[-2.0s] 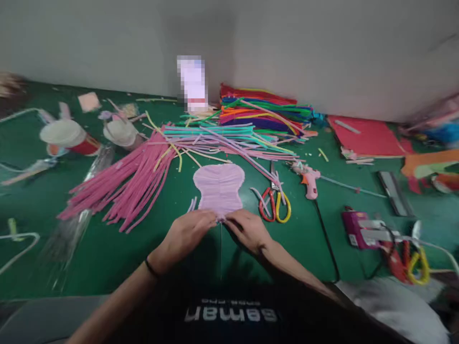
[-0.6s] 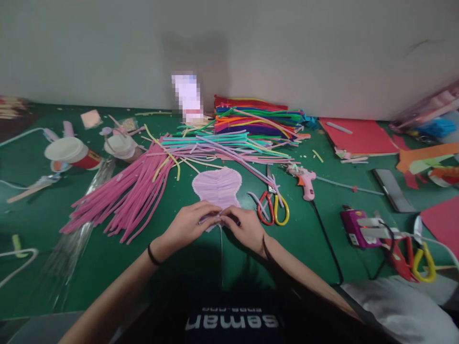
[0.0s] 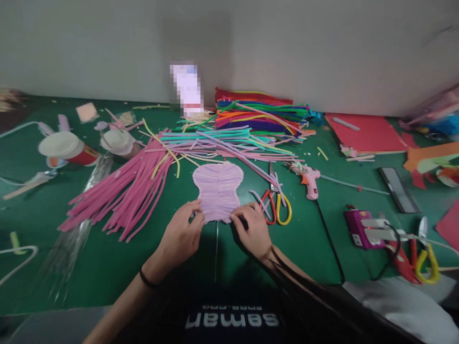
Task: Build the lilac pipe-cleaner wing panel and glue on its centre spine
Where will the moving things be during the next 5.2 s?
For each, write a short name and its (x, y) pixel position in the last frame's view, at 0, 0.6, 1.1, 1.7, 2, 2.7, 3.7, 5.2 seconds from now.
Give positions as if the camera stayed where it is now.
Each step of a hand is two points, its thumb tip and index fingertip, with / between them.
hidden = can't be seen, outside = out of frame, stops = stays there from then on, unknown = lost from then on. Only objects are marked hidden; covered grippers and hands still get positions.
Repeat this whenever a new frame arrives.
lilac pipe-cleaner wing panel: (218, 191) (219, 186) (221, 181) (221, 189) (221, 189) (233, 180) (227, 209) (234, 254)
left hand: (200, 224)/(206, 223) (208, 200)/(195, 189) (227, 203)/(221, 186) (227, 208)/(227, 201) (230, 209)/(227, 202) (235, 195)/(228, 174) (238, 192)/(237, 184) (233, 218)/(227, 200)
right hand: (234, 217)/(232, 220) (243, 208)/(240, 209) (243, 213)/(238, 213) (238, 216)/(234, 218) (235, 214)/(233, 216) (248, 188)/(247, 188) (243, 174)/(240, 174) (238, 213)/(234, 212)

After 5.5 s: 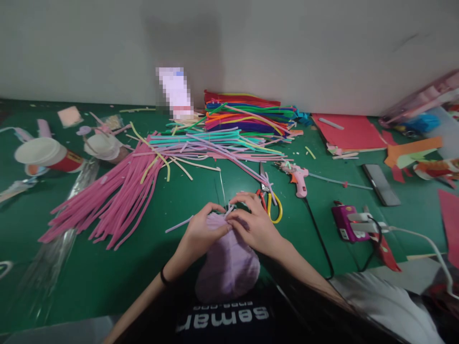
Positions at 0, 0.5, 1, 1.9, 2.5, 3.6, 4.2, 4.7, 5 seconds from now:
left hand: (229, 225)/(224, 213) (231, 220)/(228, 222) (227, 226)/(222, 229) (217, 234)/(212, 240) (229, 225)/(227, 223) (230, 221)/(227, 225) (232, 219)/(228, 223) stops
right hand: (233, 220)/(227, 221) (246, 203)/(239, 202) (234, 223)/(229, 220) (232, 225)/(233, 222) (236, 216)/(235, 216) (246, 221)/(236, 223) (240, 219)/(238, 214) (238, 228)/(232, 226) (244, 214)/(243, 215)

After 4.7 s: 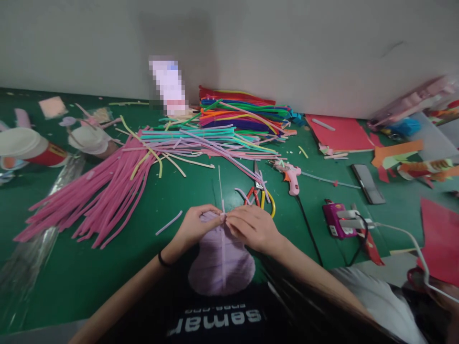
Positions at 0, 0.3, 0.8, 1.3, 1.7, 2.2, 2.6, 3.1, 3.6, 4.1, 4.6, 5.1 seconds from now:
left hand: (225, 218)/(224, 218) (226, 219)/(224, 219) (227, 216)/(224, 220) (226, 216)/(223, 222) (228, 219)/(224, 222) (226, 223)/(220, 220) (224, 224)/(220, 222) (224, 222)/(222, 222) (219, 220)/(219, 210) (206, 203)/(210, 202) (219, 215)/(218, 211) (218, 215)/(216, 212)
right hand: (231, 225)/(225, 223) (238, 211)/(236, 212) (236, 209)/(237, 214) (230, 213)/(230, 211) (229, 213)/(231, 223) (227, 215)/(229, 222) (228, 214)/(227, 219) (229, 218)/(226, 220) (222, 220)/(222, 217) (222, 221)/(220, 221) (226, 219)/(221, 217) (227, 219)/(224, 215)

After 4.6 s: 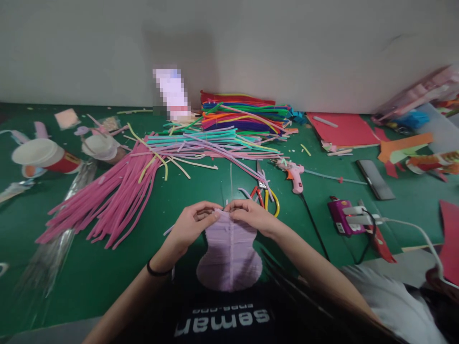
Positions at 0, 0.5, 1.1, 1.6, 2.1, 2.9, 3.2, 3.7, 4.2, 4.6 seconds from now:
lilac pipe-cleaner wing panel: (230, 252) (231, 250) (234, 253) (231, 251) (224, 254) (222, 253) (221, 253) (222, 255) (223, 253) (224, 252)
left hand: (223, 213)/(222, 210) (223, 213)/(220, 211) (227, 213)/(224, 213) (225, 214)/(226, 207) (213, 214)/(212, 218) (211, 209)/(206, 216) (208, 213)/(205, 218) (207, 218)/(203, 221) (213, 206)/(211, 208) (215, 211)/(215, 216)
right hand: (231, 217)/(226, 216) (231, 217)/(228, 214) (230, 219)/(230, 217) (228, 216)/(226, 215) (221, 219)/(221, 218) (217, 215)/(216, 218) (215, 217)/(212, 216) (210, 221)/(210, 219) (217, 216)/(218, 217) (218, 217)/(217, 216)

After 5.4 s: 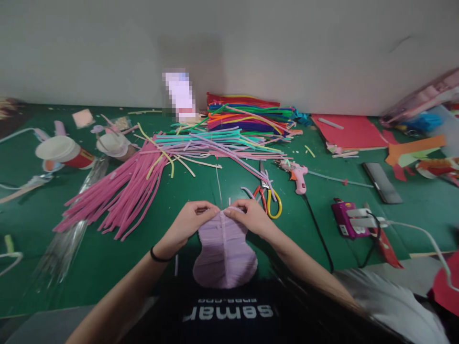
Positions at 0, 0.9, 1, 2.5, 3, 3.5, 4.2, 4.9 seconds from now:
left hand: (220, 211)/(221, 215) (225, 216)/(220, 219) (224, 215)/(220, 219) (234, 216)/(229, 219) (233, 215)/(229, 219) (234, 216)/(231, 218) (234, 216)/(231, 217) (228, 210)/(224, 205)
right hand: (222, 212)/(228, 216) (222, 213)/(229, 218) (223, 213)/(229, 218) (229, 207)/(229, 208) (229, 209)/(229, 211) (228, 209)/(228, 212) (233, 210)/(232, 213) (241, 203)/(243, 202)

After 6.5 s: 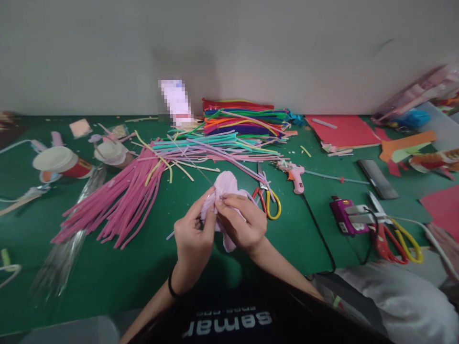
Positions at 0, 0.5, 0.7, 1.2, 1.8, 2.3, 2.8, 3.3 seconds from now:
lilac pipe-cleaner wing panel: (224, 210) (223, 212) (222, 211) (224, 214) (221, 226) (222, 237) (225, 251) (229, 252)
left hand: (214, 208)/(212, 191) (212, 207)/(210, 191) (211, 205)/(208, 191) (214, 203)/(213, 192) (212, 193)/(212, 192) (212, 206)/(213, 207) (209, 211)/(205, 222) (212, 215)/(209, 223)
right hand: (221, 212)/(214, 208) (216, 209)/(210, 204) (216, 206)/(208, 201) (216, 196)/(212, 190) (221, 200)/(219, 198) (218, 211)/(215, 213) (215, 221)/(213, 221) (216, 221)/(216, 221)

